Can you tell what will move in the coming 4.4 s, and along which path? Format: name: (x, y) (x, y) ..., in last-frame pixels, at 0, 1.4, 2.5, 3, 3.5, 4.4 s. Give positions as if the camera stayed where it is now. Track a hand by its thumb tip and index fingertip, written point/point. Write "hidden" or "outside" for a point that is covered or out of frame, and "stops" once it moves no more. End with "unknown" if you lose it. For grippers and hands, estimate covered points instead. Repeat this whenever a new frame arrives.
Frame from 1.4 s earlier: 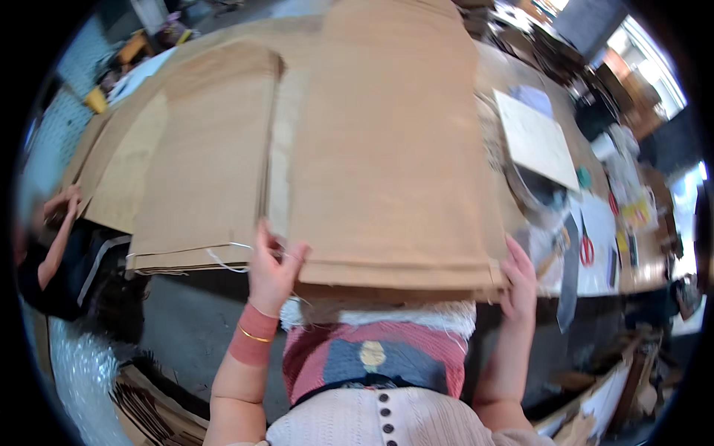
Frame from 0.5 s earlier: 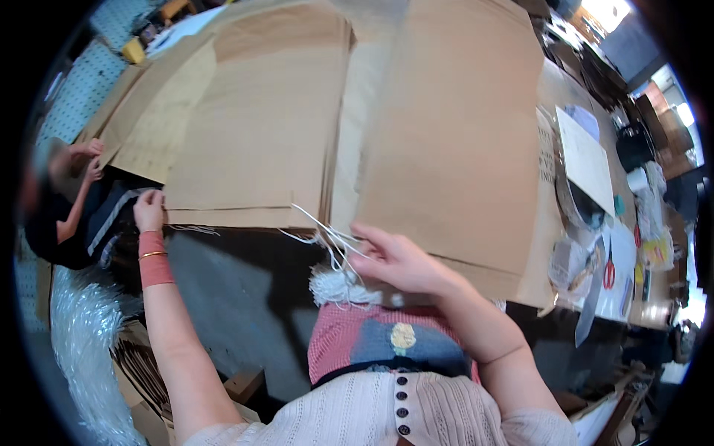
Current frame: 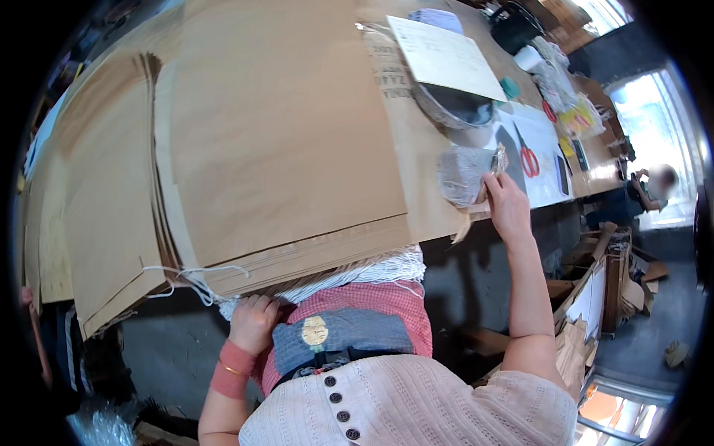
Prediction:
wooden glue brush: (492, 176) (306, 236) (392, 181) (490, 179) stops
brown paper bag: (279, 123) (279, 123) (279, 123) (279, 123) (279, 123) (284, 154)
white string: hidden hidden hidden (312, 300) (318, 254) (309, 216)
left hand: (279, 315)/(277, 308) (235, 303)/(231, 295) (233, 277)/(230, 277) (261, 338)/(261, 342) (165, 292)/(170, 288) (221, 254)/(225, 239)
right hand: (495, 192)/(491, 173) (311, 241)/(301, 223) (385, 180)/(399, 182) (495, 188)/(490, 175) (434, 231)/(425, 227) (392, 203)/(405, 198)

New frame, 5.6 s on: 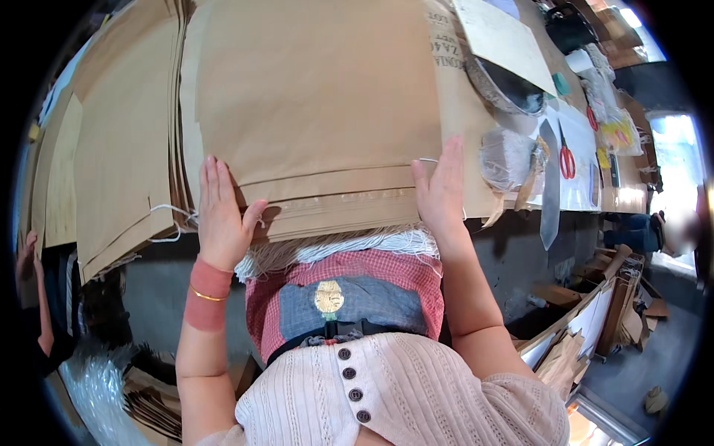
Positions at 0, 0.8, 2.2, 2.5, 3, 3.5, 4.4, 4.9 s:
wooden glue brush: (533, 173) (533, 173) (532, 174) (551, 199) (275, 177) (418, 149) (438, 148) (528, 156)
brown paper bag: (321, 89) (315, 57) (122, 135) stops
left hand: (259, 196)/(221, 160) (227, 193)/(216, 178) (288, 279)/(288, 276) (293, 262)/(294, 258) (252, 265)/(249, 262) (253, 232)/(253, 226) (250, 226)/(246, 230) (283, 326)/(276, 330)
right hand: (410, 166)/(440, 139) (476, 178)/(469, 143) (536, 190)/(531, 169) (556, 188)/(556, 191) (276, 164)/(280, 168) (416, 137)/(430, 150) (440, 142)/(443, 142) (516, 175)/(512, 157)

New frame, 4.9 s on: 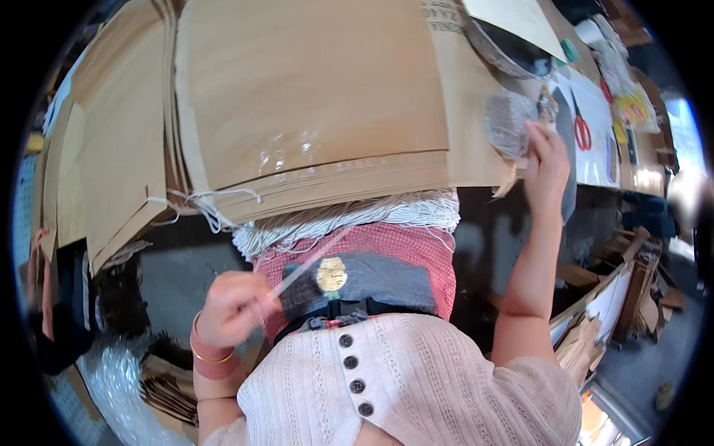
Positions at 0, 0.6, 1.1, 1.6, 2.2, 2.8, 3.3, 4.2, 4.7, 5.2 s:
wooden glue brush: (541, 123) (543, 124) (543, 124) (543, 124) (543, 124) (543, 124) (543, 124) (547, 130) (548, 63) (555, 47)
brown paper bag: (312, 84) (312, 84) (312, 84) (313, 71) (310, 69) (307, 58) (260, 50) (127, 118) stops
white string: (315, 256) (334, 136) (342, 138) (329, 142) hidden hidden hidden hidden hidden hidden
left hand: (278, 302)/(271, 307) (221, 163)/(222, 157) (231, 162)/(227, 158) (245, 180)/(256, 158) (272, 153)/(254, 131) (248, 167)/(223, 136) (180, 212)/(187, 213) (257, 235)/(256, 229) (289, 238)/(287, 238) (289, 258)/(290, 254)
right hand: (530, 143)/(524, 124) (450, 129)/(447, 125) (445, 139)/(452, 135) (425, 141)/(421, 128) (379, 127)/(387, 94) (433, 123)/(445, 103) (423, 145)/(423, 126) (551, 159)/(543, 134) (546, 53)/(549, 66) (547, 35)/(562, 47)

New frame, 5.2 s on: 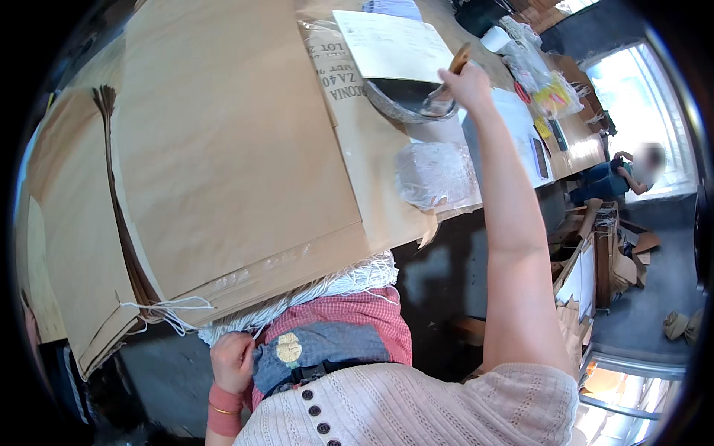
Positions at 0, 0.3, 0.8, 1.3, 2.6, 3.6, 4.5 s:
wooden glue brush: (448, 80) (346, 172) (216, 267) (317, 208) (437, 179) stops
brown paper bag: (229, 134) (229, 134) (229, 134) (229, 134) (229, 134) (228, 181) (229, 168)
left hand: (251, 345)/(251, 342) (246, 349)/(245, 348) (204, 308)/(201, 301) (202, 308)/(199, 301) (173, 275)/(172, 272) (200, 290)/(197, 269) (211, 279)/(168, 250)
right hand: (439, 70)/(457, 75) (384, 151)/(386, 150) (218, 271)/(209, 261) (313, 205)/(325, 204) (360, 199)/(357, 197) (335, 215)/(332, 212) (323, 216)/(349, 175)

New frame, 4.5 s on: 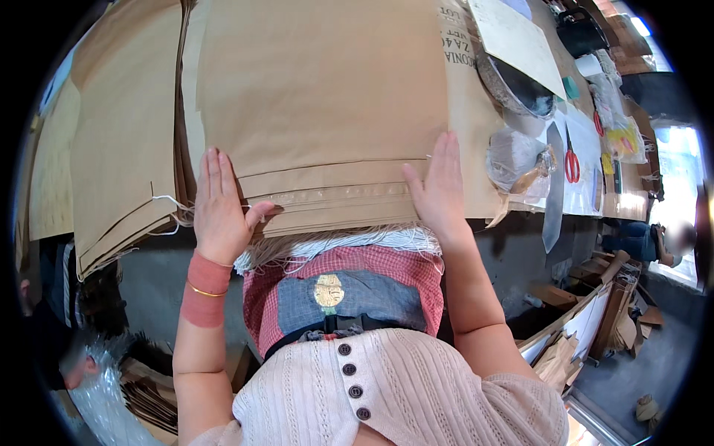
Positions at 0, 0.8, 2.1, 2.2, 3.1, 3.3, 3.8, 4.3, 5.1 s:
wooden glue brush: (531, 176) (531, 176) (531, 176) (532, 172) (297, 181) (272, 165) (396, 146) (372, 154) (539, 169)
brown paper bag: (324, 84) (321, 40) (121, 144) stops
left hand: (265, 194)/(224, 150) (232, 184)/(197, 159) (173, 261)/(171, 262) (250, 271)/(251, 270) (253, 272)/(252, 263) (255, 223)/(253, 217) (249, 223)/(248, 218) (251, 217)/(247, 222) (261, 270)/(256, 279)
right hand: (406, 164)/(445, 133) (476, 160)/(478, 132) (520, 174)/(509, 156) (542, 183)/(534, 163) (318, 160)/(317, 159) (278, 155)/(283, 157) (395, 132)/(412, 143) (362, 151)/(365, 155) (540, 179)/(537, 162)

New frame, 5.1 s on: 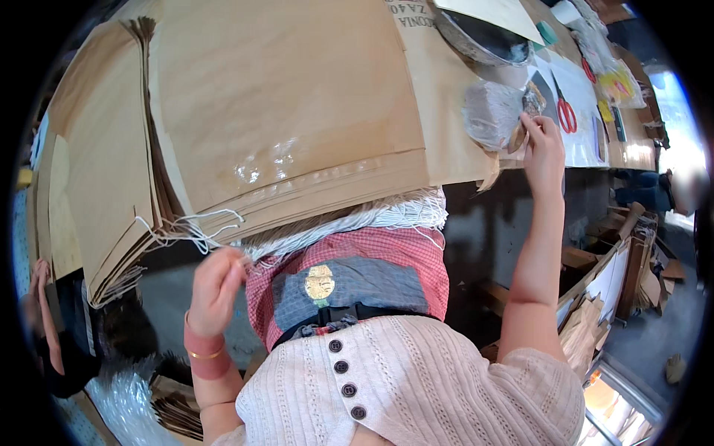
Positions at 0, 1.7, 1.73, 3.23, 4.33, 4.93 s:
brown paper bag: (284, 89) (277, 85) (276, 84) (274, 70) (113, 150) (98, 143)
white string: (307, 237) (300, 155) (302, 155) hidden hidden hidden
left hand: (246, 269)/(245, 278) (229, 205)/(232, 177) (230, 204)/(229, 178) (230, 187)/(198, 161) (85, 273)/(82, 279) (257, 211)/(248, 192)
right hand: (532, 132)/(525, 115) (388, 141)/(386, 138) (388, 139)/(387, 136) (410, 127)/(423, 106) (180, 204)/(173, 180) (537, 147)/(534, 129)

